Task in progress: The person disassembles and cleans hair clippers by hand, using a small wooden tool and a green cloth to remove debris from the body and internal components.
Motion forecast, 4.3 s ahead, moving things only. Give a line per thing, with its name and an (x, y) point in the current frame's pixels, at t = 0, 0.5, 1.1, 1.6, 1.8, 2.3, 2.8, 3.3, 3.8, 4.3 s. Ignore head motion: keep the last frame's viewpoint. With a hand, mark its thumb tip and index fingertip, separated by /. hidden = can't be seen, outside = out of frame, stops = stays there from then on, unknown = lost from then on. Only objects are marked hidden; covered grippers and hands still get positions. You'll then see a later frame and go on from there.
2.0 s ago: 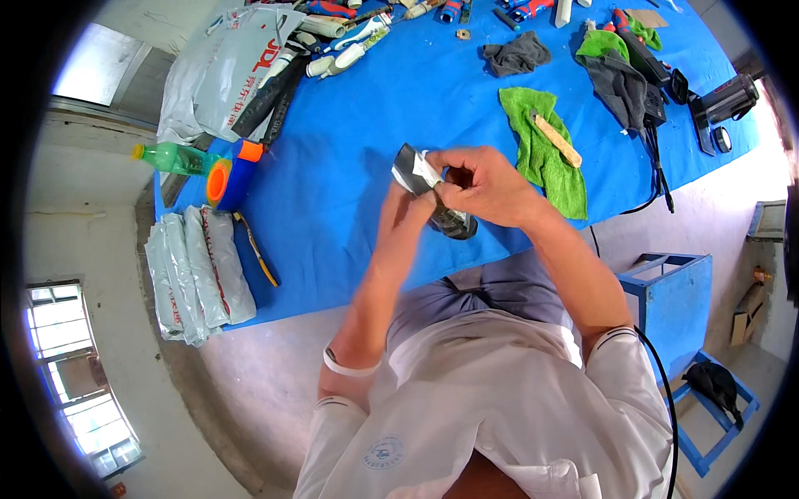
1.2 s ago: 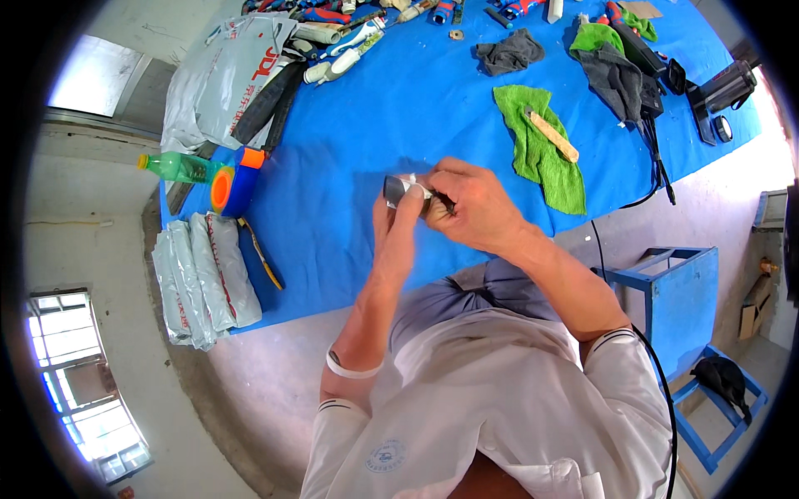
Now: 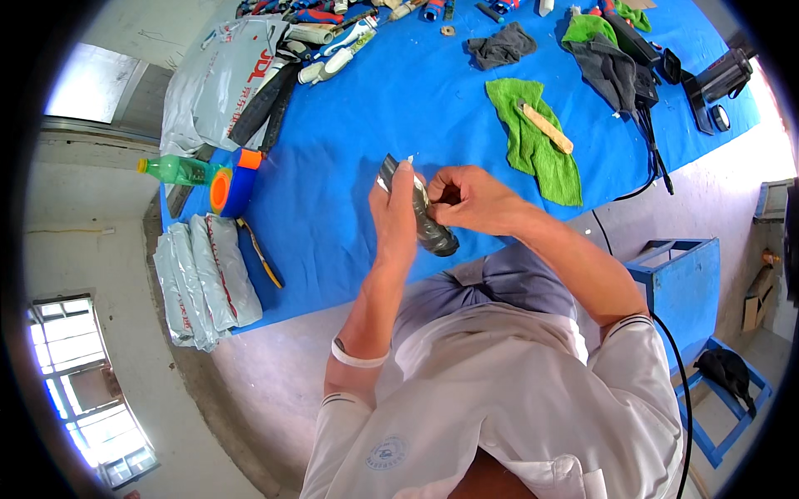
white paper wrapper with clear tape: (419, 190) (432, 202) stops
left hand: (404, 165)/(417, 183) (414, 161)/(427, 181) (414, 163)/(424, 182) (415, 165)/(427, 183) (415, 164)/(427, 183) (417, 165)/(426, 182) (418, 167)/(426, 182) (424, 164)/(429, 180) (427, 165)/(431, 179) (415, 168)/(425, 181)
right hand: (434, 217)/(436, 208) (448, 213)/(444, 217) (437, 219)/(441, 225) (439, 225)/(442, 230) stops

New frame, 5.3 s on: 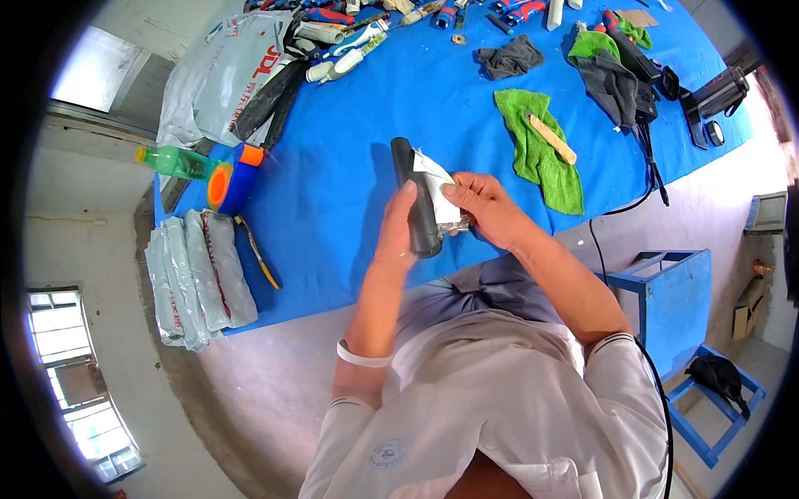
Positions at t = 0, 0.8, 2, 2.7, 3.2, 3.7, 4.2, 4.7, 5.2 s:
black hair clipper body: (416, 200) (422, 203) (427, 212) (416, 202) (433, 207) (434, 211) (428, 203) (438, 202) (437, 200)
white paper wrapper with clear tape: (438, 191) (429, 180) (444, 173) (424, 214) (439, 176) (443, 173) (439, 201) (459, 163) (431, 214)
left hand: (407, 181)/(434, 180) (411, 185)/(432, 185) (418, 199)/(430, 182) (418, 203)/(430, 187) (430, 198)/(434, 176) (433, 207)/(434, 180) (433, 199)/(438, 188) (429, 190)/(446, 178) (440, 208)/(444, 191)
right hand: (447, 185)/(438, 199) (441, 213)/(456, 207) (466, 169)/(456, 172) (464, 212)/(459, 202) (474, 180)/(472, 175) (452, 194)/(449, 176) (455, 208)/(461, 190) (466, 170)/(457, 175) (452, 213)/(459, 201)

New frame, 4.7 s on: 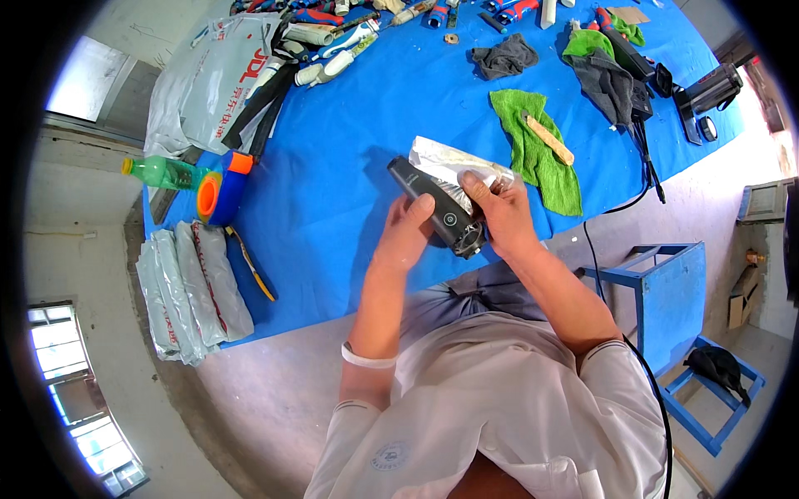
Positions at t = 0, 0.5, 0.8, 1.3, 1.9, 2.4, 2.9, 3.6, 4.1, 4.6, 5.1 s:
black hair clipper body: (436, 207) (434, 205) (433, 205) (419, 221) (395, 213) (392, 209) (400, 210) (398, 212) (403, 217) (399, 204) (431, 201)
white paper wrapper with clear tape: (457, 167) (424, 218) (448, 162) (572, 106) (514, 344) (555, 363) (600, 329) (606, 233) (599, 166) stops
left hand: (427, 196)/(442, 181) (437, 214)/(441, 196) (442, 196)/(447, 186) (408, 199)/(430, 204) (375, 184)/(398, 196) (378, 181)/(401, 189) (381, 183)/(407, 190) (380, 184)/(404, 190) (374, 185)/(399, 191) (366, 184)/(390, 180) (388, 183)/(410, 179)
right hand: (464, 174)/(455, 179) (451, 218)/(457, 206) (458, 187)/(458, 189) (559, 118)/(533, 126) (539, 344)/(540, 321) (597, 347)/(576, 364) (616, 324)/(611, 336) (670, 221)/(661, 221) (426, 262)/(440, 220) (419, 235)/(417, 199) (458, 218)/(451, 192)

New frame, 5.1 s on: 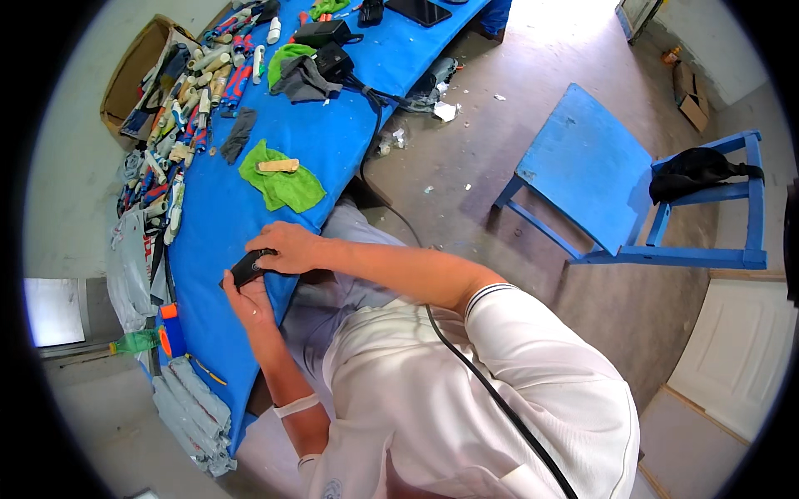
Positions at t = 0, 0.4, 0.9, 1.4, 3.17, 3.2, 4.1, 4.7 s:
black hair clipper body: (250, 266) (250, 269) (254, 276) (270, 278) (270, 274) stops
left hand: (223, 273)/(239, 260) (226, 277)/(239, 267) (235, 283)/(245, 273) (247, 292)/(254, 279) (247, 284)/(261, 273) stops
right hand: (262, 265)/(250, 252) (254, 262)/(250, 249) (255, 256)/(257, 252) (276, 210)/(270, 216) (301, 254)/(293, 242) stops

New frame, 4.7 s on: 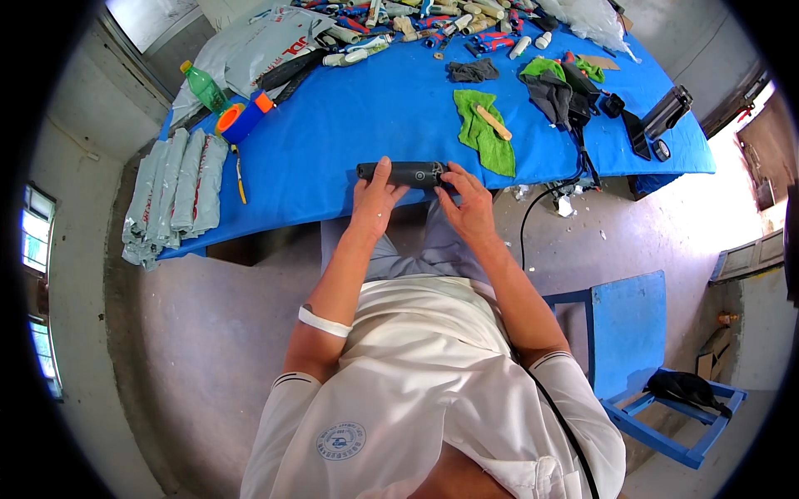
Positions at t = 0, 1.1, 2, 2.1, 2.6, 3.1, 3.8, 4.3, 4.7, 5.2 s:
black hair clipper body: (406, 175) (400, 173) (398, 174) (399, 174) (400, 174) (400, 174) (403, 176) (392, 182) (385, 189) (387, 193)
small scrap of clear tape: hidden hidden hidden hidden hidden hidden (438, 178) (418, 194) stops
right hand: (440, 191)/(445, 177) (440, 178)/(441, 167) (441, 185)/(437, 171) (441, 185)/(437, 171) (440, 188)/(438, 177) (442, 185)/(441, 177) (443, 179)/(446, 176) (419, 195)/(420, 197) (426, 191)/(420, 197) (428, 194)/(419, 197)

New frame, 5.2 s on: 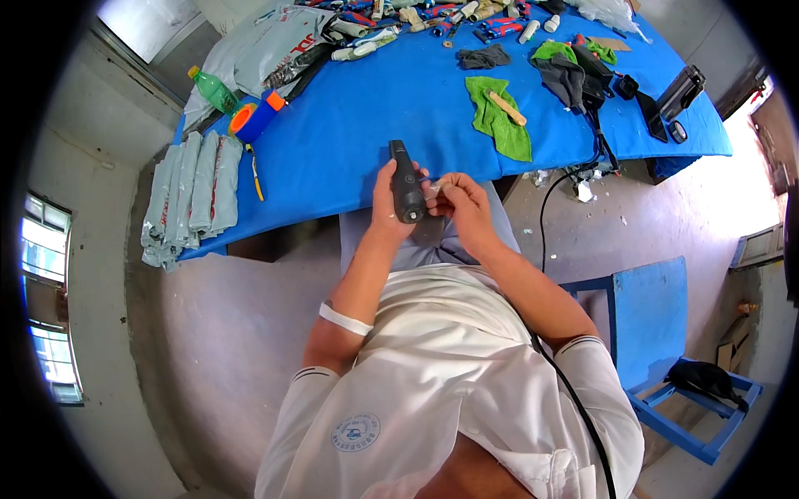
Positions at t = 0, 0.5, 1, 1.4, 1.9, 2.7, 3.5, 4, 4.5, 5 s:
black hair clipper body: (404, 183) (411, 189) (427, 200) (430, 210) (429, 216) (419, 222) stops
small scrap of clear tape: (437, 187) (433, 196) (444, 204) (451, 207) hidden hidden hidden hidden hidden hidden
left hand: (391, 160)/(414, 166) (398, 168)/(422, 173) (408, 173)/(430, 181) (416, 180)/(431, 195) (414, 182)/(433, 198) (411, 191)/(429, 206) (410, 192)/(429, 208) (411, 193)/(428, 209) (412, 191)/(432, 208) (405, 190)/(427, 207)
right hand: (445, 183)/(436, 185) (433, 207)/(435, 205) (450, 205)/(452, 199) (457, 208)/(459, 207) (500, 189)/(495, 194) (593, 219)/(585, 216) (615, 203)/(608, 206) (605, 195)/(601, 185) (446, 246)/(443, 269) (435, 264)/(451, 257)

